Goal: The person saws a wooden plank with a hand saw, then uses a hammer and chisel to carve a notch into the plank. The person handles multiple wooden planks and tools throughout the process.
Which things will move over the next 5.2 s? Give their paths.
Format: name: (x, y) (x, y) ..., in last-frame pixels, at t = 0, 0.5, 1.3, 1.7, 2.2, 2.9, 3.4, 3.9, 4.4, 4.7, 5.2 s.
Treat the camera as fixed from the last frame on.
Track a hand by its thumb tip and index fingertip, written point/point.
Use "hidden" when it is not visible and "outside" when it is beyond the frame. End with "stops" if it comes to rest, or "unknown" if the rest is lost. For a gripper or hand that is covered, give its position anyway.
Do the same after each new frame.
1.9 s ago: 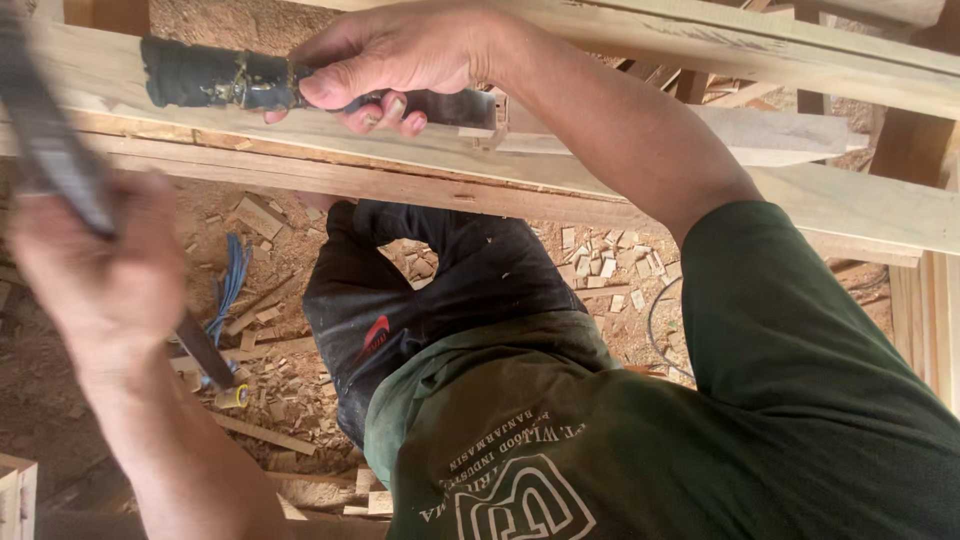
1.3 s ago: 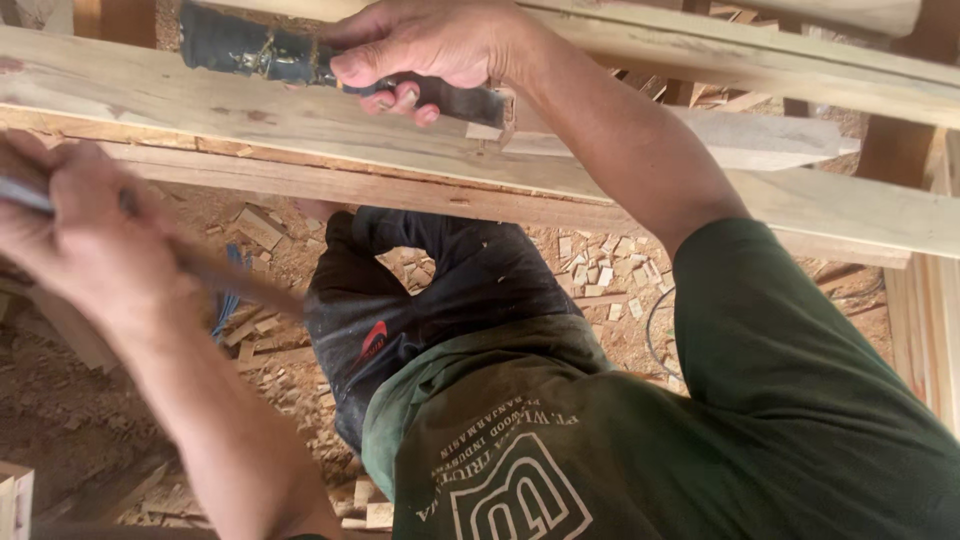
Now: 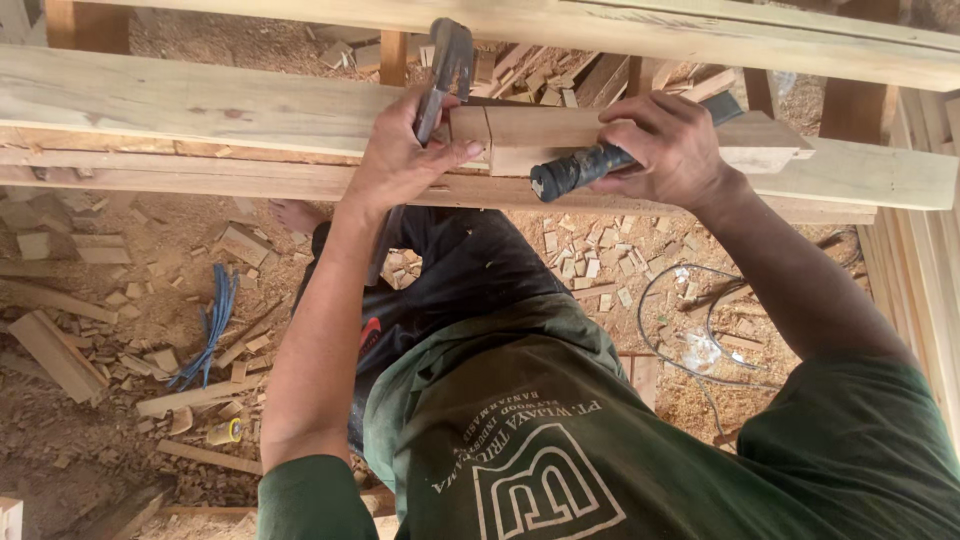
claw hammer: (420, 135) (394, 163) (389, 110) (388, 104) (452, 46) (426, 78) (250, 331) (258, 424) (167, 371) (230, 158) (175, 193)
chisel with dark taped handle: (638, 147) (622, 174) (616, 148) (615, 142) (612, 107) (612, 97) (598, 96) (482, 85) (352, 73) (367, 74) (360, 73)
short pinkish plank with tenon ends: (630, 143) (618, 156) (612, 138) (612, 133) (622, 117) (619, 105) (616, 119) (624, 131) stops
small wood offcut: hidden hidden hidden hidden (473, 105) (449, 135) (309, 336) hidden hidden hidden hidden
left hand: (480, 151)/(453, 103) (435, 167)/(428, 159) (413, 118)/(408, 122) (415, 108)/(399, 113) (493, 92)/(459, 65) (450, 118)/(432, 70) (292, 331)/(277, 331) (279, 414)/(258, 389) (180, 328)/(146, 305) (207, 160)/(206, 160) (164, 136)/(200, 170)
right hand: (585, 173)/(612, 141) (568, 193)/(585, 149) (559, 182)/(580, 122) (555, 180)/(579, 121) (562, 139)/(581, 91) (568, 131)/(584, 79) (566, 102)/(577, 74) unknown

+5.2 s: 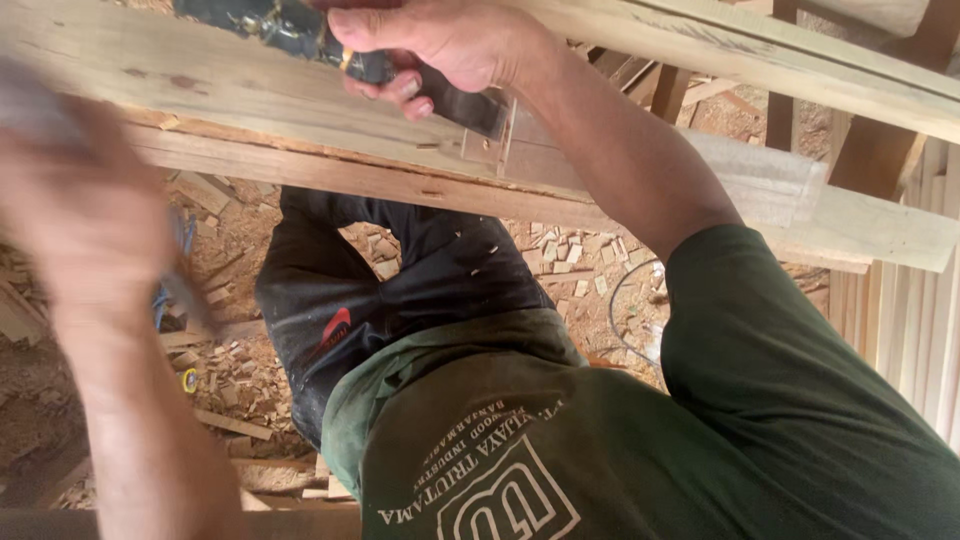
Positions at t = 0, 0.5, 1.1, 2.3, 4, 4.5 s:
claw hammer: (98, 195) (85, 250) (72, 308) (209, 273) (514, 158) (457, 172)
chisel with dark taped handle: (348, 57) (355, 87) (359, 94) (580, 97) (591, 84) (617, 99)
right hand: (333, 29)/(332, 59) (345, 61)/(301, 41) (354, 86)/(299, 66) (517, 111)/(535, 121) (541, 84)/(545, 93) (558, 98)/(528, 118)

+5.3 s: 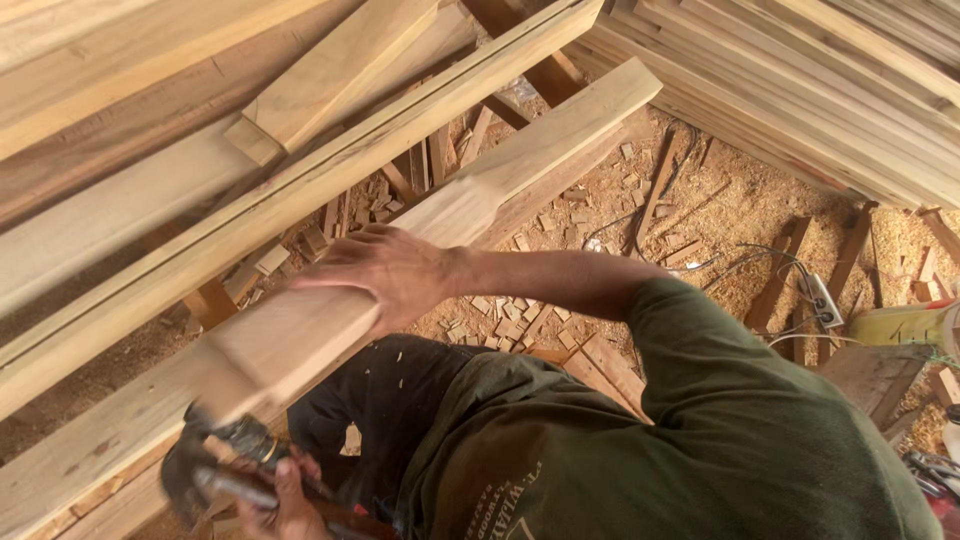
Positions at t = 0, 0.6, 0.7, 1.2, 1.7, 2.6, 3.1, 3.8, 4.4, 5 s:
claw hammer: (255, 489) outside outside (277, 479) (237, 454) (175, 462) (169, 453) (115, 492) (109, 451) (100, 487)
chisel with dark taped handle: (278, 457) (239, 500) (244, 496) (285, 428) (251, 281) (232, 325) (214, 307) (220, 287) (210, 286) (247, 281)
short pinkish plank with tenon ends: (353, 297) (431, 196) (424, 202) stops
left hand: (280, 460)/(265, 455) (263, 510)/(257, 510) (268, 505)/(263, 509) (311, 440)/(301, 448) (264, 415)/(270, 431) (190, 447)/(187, 465) (151, 423)/(160, 439) (66, 452)/(55, 455) (130, 425)/(117, 436) (125, 448)/(114, 466)
right hand: (362, 343)/(294, 278) (483, 173)/(469, 183) (482, 197)/(501, 238) (361, 306)/(347, 264) (220, 231)/(207, 278) (203, 327)/(196, 335) (188, 310)/(200, 324) (190, 278)/(209, 288) (166, 268)/(204, 300) (182, 270)/(208, 313)

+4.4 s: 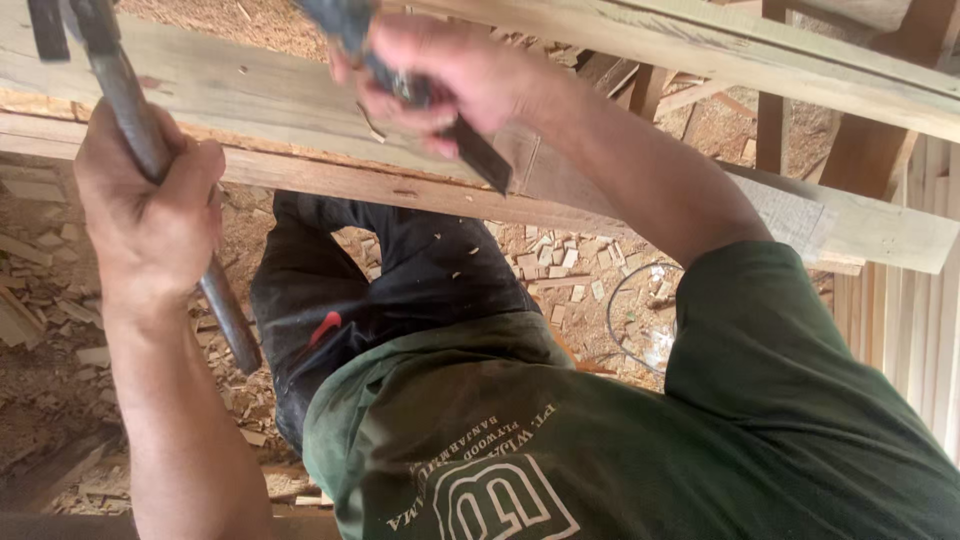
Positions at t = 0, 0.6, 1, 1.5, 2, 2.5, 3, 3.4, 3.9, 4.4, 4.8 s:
claw hammer: (154, 158) (124, 207) (90, 312) (160, 190) (108, 249) (156, 290) (203, 298) (419, 258) (560, 169) (557, 131) (394, 192)
chisel with dark taped handle: (405, 83) (426, 85) (388, 91) (391, 108) (484, 90) (591, 104) (610, 128) (567, 130) (580, 103) (679, 63) (456, 134)
left hand: (194, 144)/(173, 148) (175, 178)/(153, 194) (90, 184)/(104, 223) (209, 194)/(187, 206) (157, 229)/(138, 235) (218, 271)/(178, 286) (278, 276)/(241, 276) (387, 306)/(369, 253) (466, 203)/(475, 128) (517, 186)/(507, 139) (423, 204)/(412, 161)
right hand: (387, 19)/(379, 84) (379, 6)/(356, 77) (349, 32)/(374, 117) (353, 52)/(378, 134) (460, 127)/(450, 104) (541, 124)/(561, 115) (559, 165)/(587, 164) (526, 128)/(557, 135) (571, 93)/(553, 94) (640, 74)/(576, 68) (520, 166)/(564, 74)

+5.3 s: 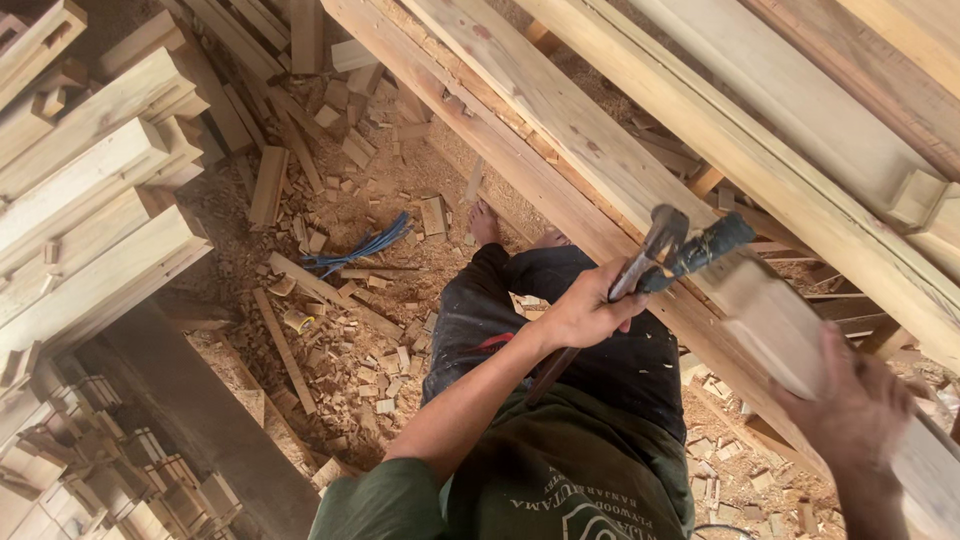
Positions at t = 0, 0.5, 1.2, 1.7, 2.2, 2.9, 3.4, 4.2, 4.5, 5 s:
claw hammer: (612, 297) (576, 279) (580, 316) (677, 348) (560, 281) (531, 196) (577, 249) (633, 287) (614, 297) (422, 346)
chisel with dark taped handle: (675, 266) (636, 248) (633, 293) (752, 313) (756, 224) (722, 224) (813, 297) (930, 392) (930, 405) (782, 311)
short pinkish plank with tenon ends: (847, 397) (874, 397) (837, 383) (887, 401) (887, 401) (887, 401) (887, 401) (853, 398) (842, 394) (870, 360)
left hand: (644, 299)/(641, 289) (602, 291)/(587, 288) (612, 325)/(592, 325) (705, 363)/(700, 352) (595, 287)/(579, 288) (568, 199)/(569, 201) (600, 259)/(582, 255) (658, 295)/(648, 286) (636, 308)/(617, 299) (444, 334)/(430, 332)
right hand: (773, 390)/(830, 331) (801, 379)/(863, 373) (820, 412)/(882, 392) (750, 341)/(747, 303) (746, 176)/(755, 220) (702, 198)/(706, 230) (895, 316)/(925, 301) (884, 391)/(896, 392) (861, 391)/(889, 378) (725, 314)/(739, 289)

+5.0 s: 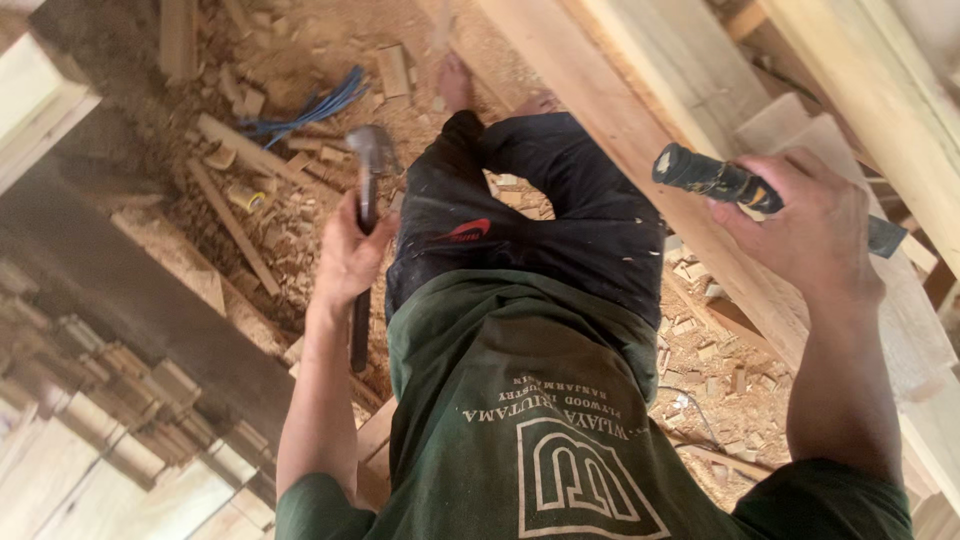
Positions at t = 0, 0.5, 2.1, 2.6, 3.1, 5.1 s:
claw hammer: (366, 233) (267, 268) (322, 230) (361, 232) (400, 232) (479, 180)
chisel with dark taped handle: (773, 198) (668, 268) hidden hidden hidden (801, 78)
short pinkish plank with tenon ends: (855, 255) (856, 299) hidden hidden hidden hidden
short yellowish plank with tenon end: hidden hidden (902, 169) outside outside (875, 286)
left hand: (391, 218)/(375, 216) (296, 265)/(278, 273) (349, 240)/(336, 243) (387, 226)/(377, 232) (429, 214)/(415, 229) (514, 178)/(498, 180)
right hand: (708, 200)/(730, 170) (622, 269)/(633, 236) unknown

